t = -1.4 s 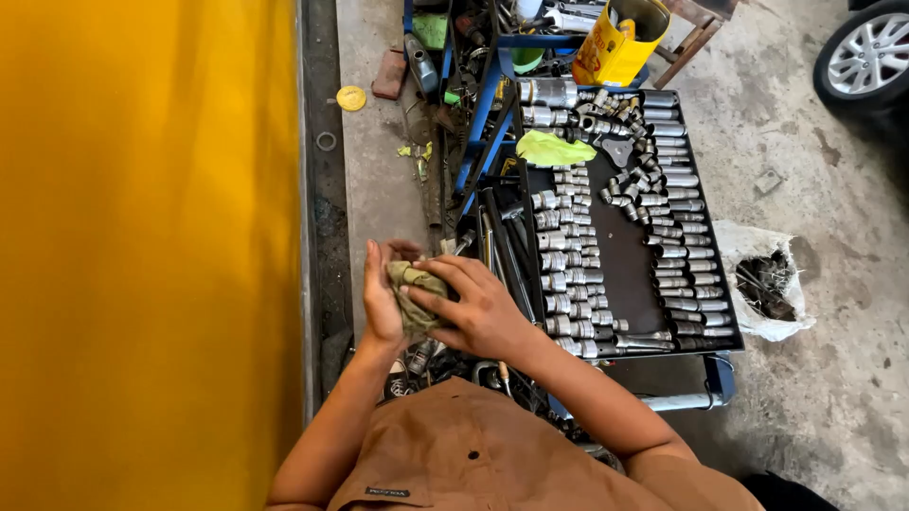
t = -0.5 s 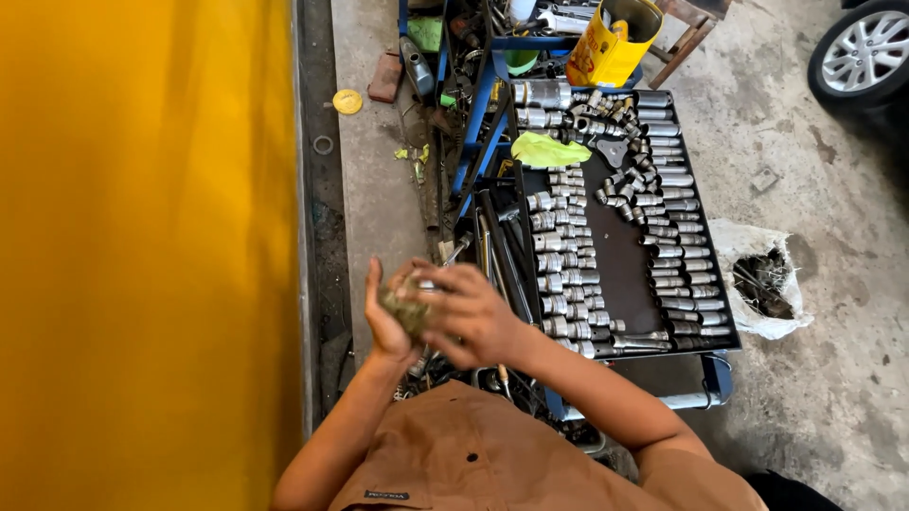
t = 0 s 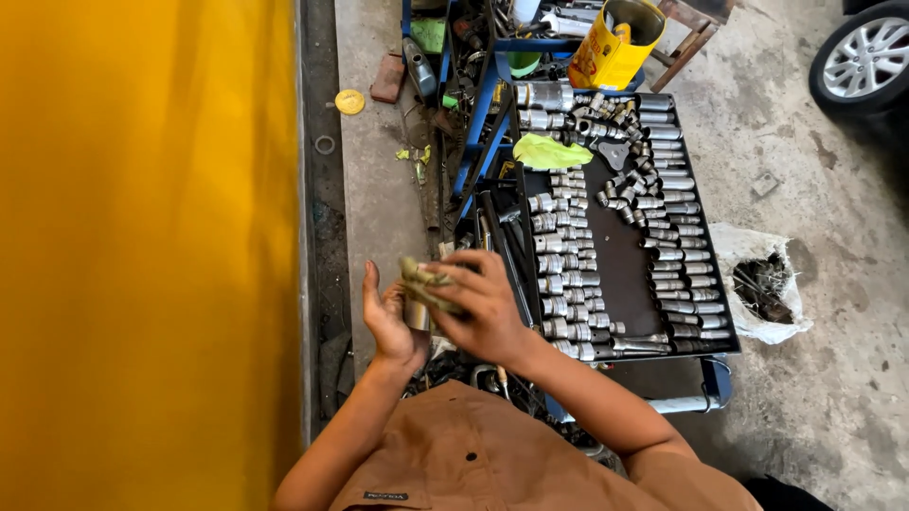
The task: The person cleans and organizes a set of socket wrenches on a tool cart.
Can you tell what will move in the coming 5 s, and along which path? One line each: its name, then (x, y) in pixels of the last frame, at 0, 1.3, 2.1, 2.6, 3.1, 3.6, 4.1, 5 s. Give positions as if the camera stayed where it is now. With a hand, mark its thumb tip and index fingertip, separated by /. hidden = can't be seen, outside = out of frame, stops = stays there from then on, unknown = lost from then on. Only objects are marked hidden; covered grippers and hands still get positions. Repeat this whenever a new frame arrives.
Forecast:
olive green rag: (425, 285) (454, 282) (426, 294) (422, 319) (435, 323) (455, 323) (450, 288) (474, 291)
large chrome socket: (416, 312) (444, 312) (425, 319) (413, 329) (427, 321) (441, 314) (453, 308) (458, 300)
left hand: (364, 270)/(425, 276) (414, 291)/(448, 279) (382, 284)/(447, 272) (362, 304)/(392, 254) (396, 285)/(430, 257) (427, 279)/(471, 297) (439, 288)/(430, 246) (444, 280)/(457, 260)
right hand: (429, 304)/(429, 287) (454, 277)/(451, 265) (442, 306)/(425, 293) (427, 320)/(420, 307) (422, 329)/(425, 307) (445, 321)/(446, 308) (461, 267)/(449, 283) (480, 278)/(470, 301)

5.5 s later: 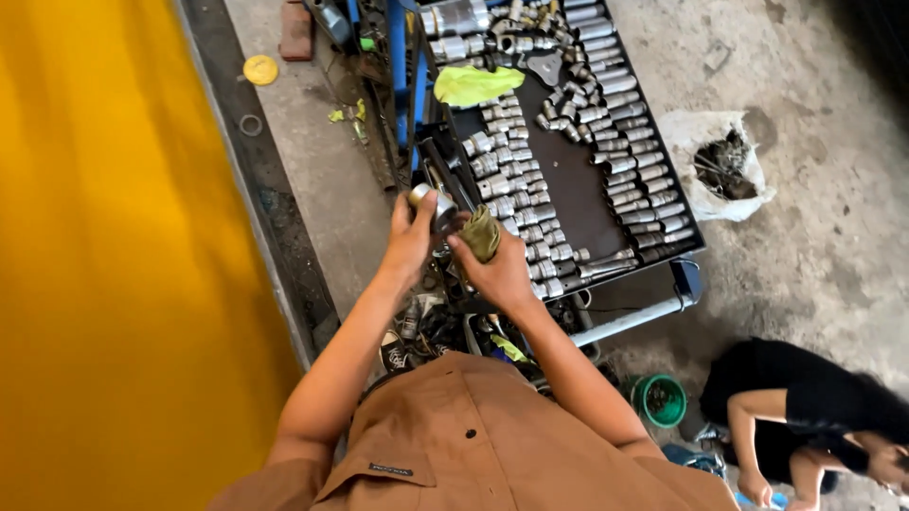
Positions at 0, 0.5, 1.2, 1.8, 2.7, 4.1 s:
olive green rag: (480, 233) (539, 241) (588, 239) (626, 262) (579, 283) (437, 305)
large chrome socket: (435, 207) (492, 114) (496, 103) (486, 105) (491, 111) (472, 125)
left hand: (430, 194)/(432, 197) (501, 136)/(481, 120) (502, 119)/(471, 113) (499, 104)/(463, 125) (479, 121)/(456, 113) (405, 267)/(441, 283)
right hand: (452, 239)/(460, 221) (519, 241)/(527, 244) (569, 235)/(569, 243) (616, 249)/(618, 246) (556, 283)/(568, 288) (427, 308)/(426, 282)

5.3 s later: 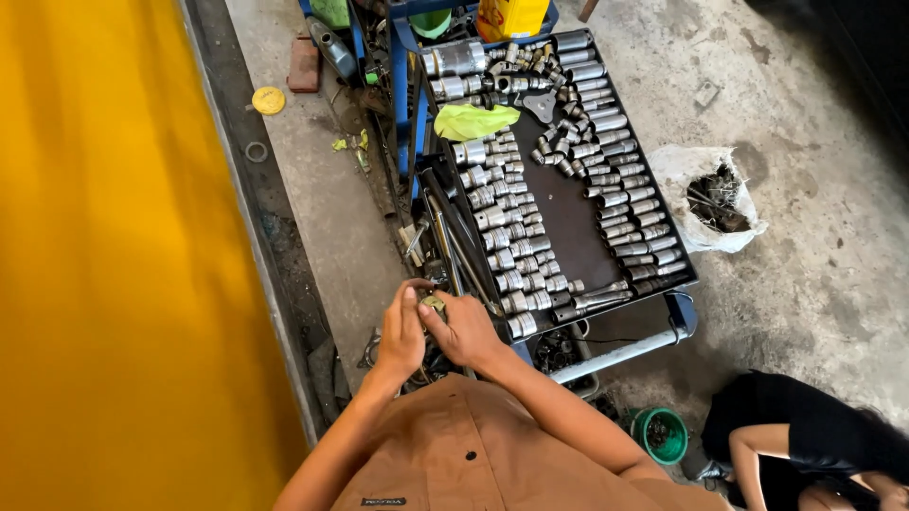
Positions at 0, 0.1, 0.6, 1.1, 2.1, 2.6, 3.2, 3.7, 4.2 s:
olive green rag: (433, 304) (434, 304) (437, 297) (449, 304) (416, 343) (422, 336) (430, 326) (431, 299) (516, 268)
medium chrome socket: hidden hidden (419, 296) (435, 308) hidden hidden (420, 311) (411, 315) (411, 293)
left hand: (410, 288)/(432, 287) (409, 291)/(426, 284) (413, 295)/(413, 284) (443, 324)/(432, 288) (416, 302)/(417, 323) (414, 294)/(415, 307) (411, 285)/(414, 306) (419, 306)/(403, 298) (432, 319)/(380, 273)
right hand: (419, 309)/(429, 306) (420, 303)/(429, 316) (429, 301)/(438, 341) (445, 295)/(435, 327) (437, 353)/(424, 340) (437, 333)/(433, 322) (436, 342)/(424, 325) (433, 317)/(425, 323) (531, 272)/(517, 279)

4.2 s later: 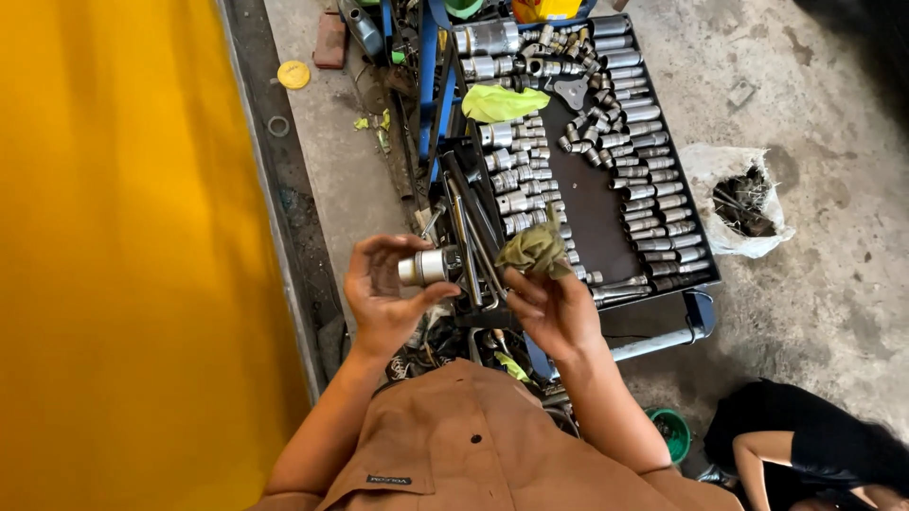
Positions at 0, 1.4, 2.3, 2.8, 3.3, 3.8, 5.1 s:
olive green rag: (534, 250) (494, 290) (542, 309) (606, 297) (611, 292) (586, 280) (573, 285)
medium chrome socket: (429, 265) (470, 295) (517, 291) (595, 271) hidden hidden (559, 314)
left hand: (448, 293)/(398, 243) (484, 303)/(468, 274) (510, 251)/(515, 275) (583, 287)/(564, 273) (577, 296)/(566, 289) (562, 282)/(567, 271) (555, 277)/(558, 271)
right hand: (549, 254)/(534, 260) (492, 285)/(480, 276) (532, 290)/(549, 290) (591, 277)/(602, 287) (598, 275)/(608, 282) (585, 280)/(582, 271) (579, 288)/(576, 279)

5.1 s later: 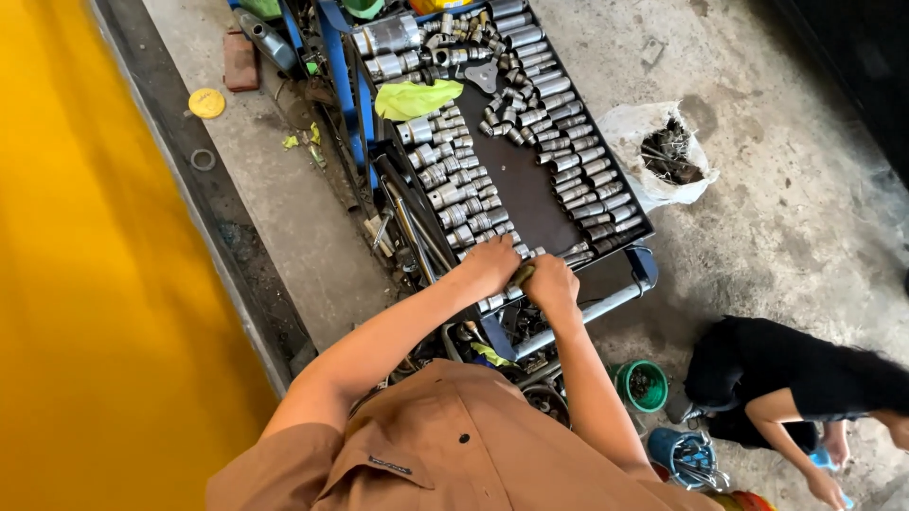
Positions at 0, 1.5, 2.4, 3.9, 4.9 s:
olive green rag: (521, 275) (292, 327) (282, 358) (324, 330) (302, 328)
grooved chrome socket: hidden (281, 305) hidden (263, 366) (267, 371)
left hand: (501, 272)/(504, 264) (269, 310)/(287, 292) (253, 351)/(279, 303) (239, 365)/(254, 341) (238, 353)/(258, 335)
right hand: (527, 278)/(523, 269) (302, 328)/(268, 304) (261, 362)/(241, 330) (320, 301)/(315, 311) (305, 314)/(279, 281)

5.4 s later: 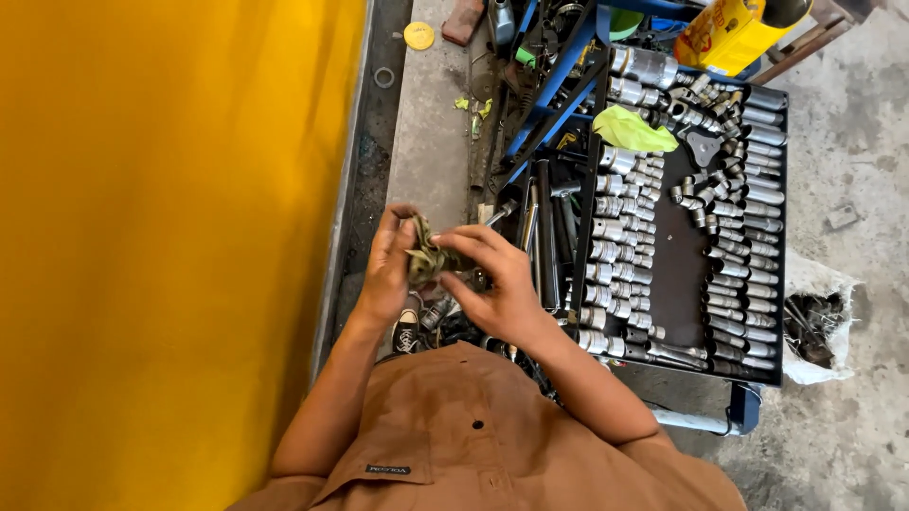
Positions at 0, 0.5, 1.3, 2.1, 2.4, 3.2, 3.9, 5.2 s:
olive green rag: (429, 255) (454, 256) (481, 304) (484, 222) (501, 222) (454, 267) (493, 261) hidden
grooved chrome socket: (432, 264) (441, 269) (467, 263) (464, 254) (469, 243) (435, 268) (433, 258) (637, 315)
left hand: (410, 223)/(424, 221) (438, 241)/(430, 223) (461, 289)/(470, 249) (464, 279)/(456, 230) (475, 272)/(462, 225) (417, 247)/(427, 244) (419, 260)/(410, 246) (641, 307)/(641, 293)
right hand: (445, 274)/(437, 238) (458, 270)/(449, 250) (468, 268)/(451, 270) (481, 240)/(467, 226) (486, 234)/(476, 225) (455, 270)/(449, 251) (506, 242)/(488, 247) (645, 325)/(640, 326)

